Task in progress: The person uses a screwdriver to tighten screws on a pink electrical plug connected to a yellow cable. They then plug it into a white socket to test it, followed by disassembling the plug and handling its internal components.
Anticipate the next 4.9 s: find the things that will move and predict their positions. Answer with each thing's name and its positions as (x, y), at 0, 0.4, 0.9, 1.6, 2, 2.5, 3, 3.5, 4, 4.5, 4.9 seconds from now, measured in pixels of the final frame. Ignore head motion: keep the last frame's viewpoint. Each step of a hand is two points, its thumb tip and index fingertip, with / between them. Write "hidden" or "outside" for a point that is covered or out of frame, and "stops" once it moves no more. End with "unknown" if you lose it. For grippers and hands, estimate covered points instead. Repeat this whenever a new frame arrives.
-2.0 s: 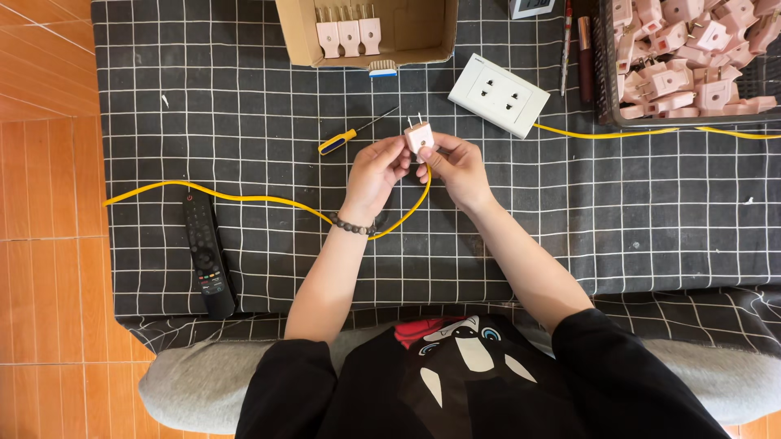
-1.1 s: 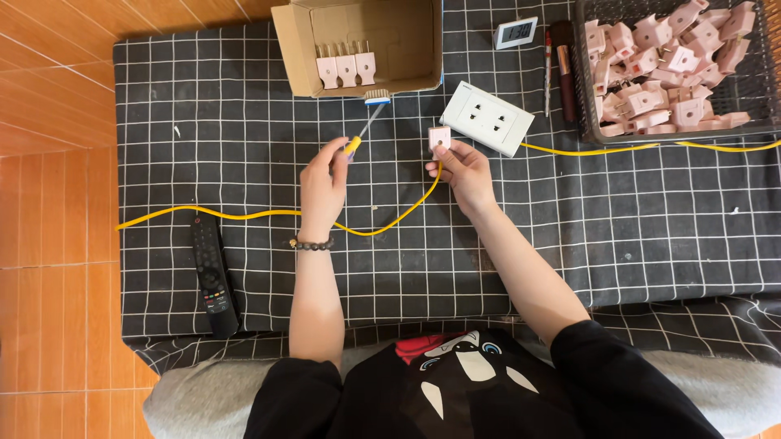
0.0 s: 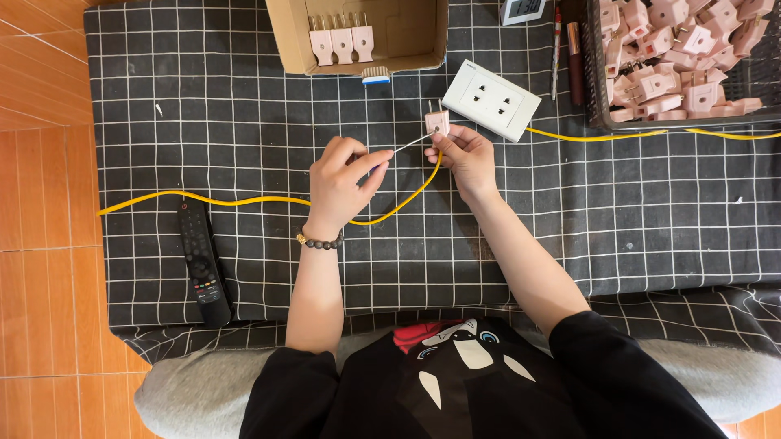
left hand: (383, 159)/(389, 156) (385, 159)/(391, 157) (379, 155)/(375, 145) (382, 158)/(388, 139) (384, 159)/(393, 141) (383, 161)/(391, 142) (378, 153)/(378, 138) (385, 159)/(395, 143) (374, 154)/(376, 131) (392, 163)/(389, 135) (384, 159)/(402, 142)

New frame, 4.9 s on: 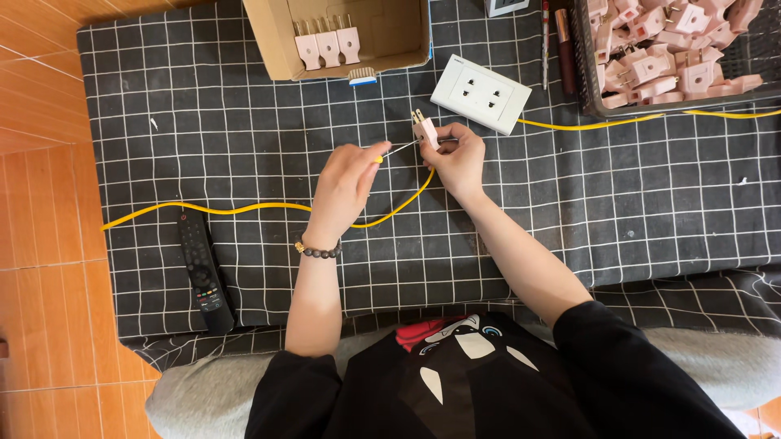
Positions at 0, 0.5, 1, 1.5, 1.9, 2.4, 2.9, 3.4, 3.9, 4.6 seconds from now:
pink plug on yellow cable: (426, 133) (425, 122) (390, 160) (409, 140) (445, 133) (401, 162) (404, 158) (419, 147) (426, 144) (426, 144)
yellow-handled screwdriver: (379, 159) (339, 148) stops
white double socket: (481, 94) (481, 94) (481, 94) (481, 94) (481, 94) (481, 94) (448, 128) (445, 150) (450, 143) (450, 143)
left hand: (372, 162)/(388, 145) (337, 151)/(317, 115) (404, 165)/(405, 148) (415, 171)/(395, 143) (449, 192)/(439, 169) (415, 170)/(396, 138) (413, 172)/(397, 145) (429, 156)/(425, 135) (436, 180)/(415, 142) (562, 337)/(532, 337)
right hand: (418, 138)/(427, 129) (419, 128)/(423, 122) (388, 179)/(388, 156) (400, 154)/(406, 138) (441, 134)/(436, 123) (426, 138)/(436, 119) (444, 161)/(449, 94) (433, 187)/(432, 120) (442, 276)/(433, 222) (317, 424)/(326, 427)

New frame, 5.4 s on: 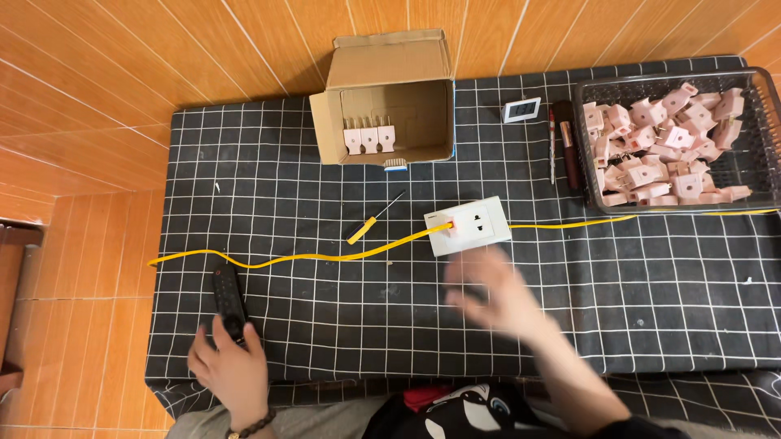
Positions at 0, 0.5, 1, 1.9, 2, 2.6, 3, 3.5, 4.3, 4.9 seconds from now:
left hand: (246, 325)/(216, 316) (254, 339)/(234, 332) stops
right hand: (448, 298)/(450, 284) (462, 254)/(473, 208) (464, 254)/(476, 208) (464, 254)/(486, 198) (464, 254)/(489, 196) (464, 254)/(484, 200) (465, 254)/(475, 210) (464, 254)/(479, 203) stops

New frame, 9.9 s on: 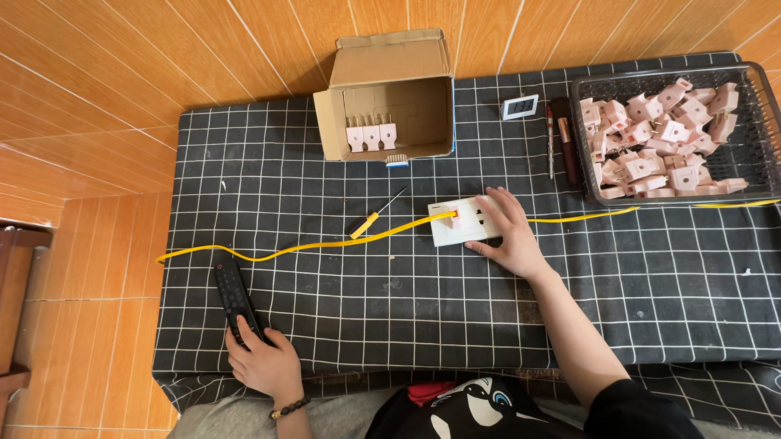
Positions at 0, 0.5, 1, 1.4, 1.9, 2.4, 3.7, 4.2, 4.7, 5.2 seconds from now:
pink plug on yellow cable: (450, 216) (450, 216) (452, 211) (481, 211) stops
left hand: (262, 331)/(239, 319) (287, 311)/(259, 301) (467, 217)/(459, 201) (498, 220)/(486, 200) (486, 246)/(472, 210) (261, 317)/(227, 306) (265, 321)/(242, 315) stops
right hand: (468, 245)/(478, 199) (466, 245)/(490, 185) (464, 244)/(493, 181) (464, 243)/(494, 180) (468, 245)/(496, 183) (468, 245)/(494, 187) stops

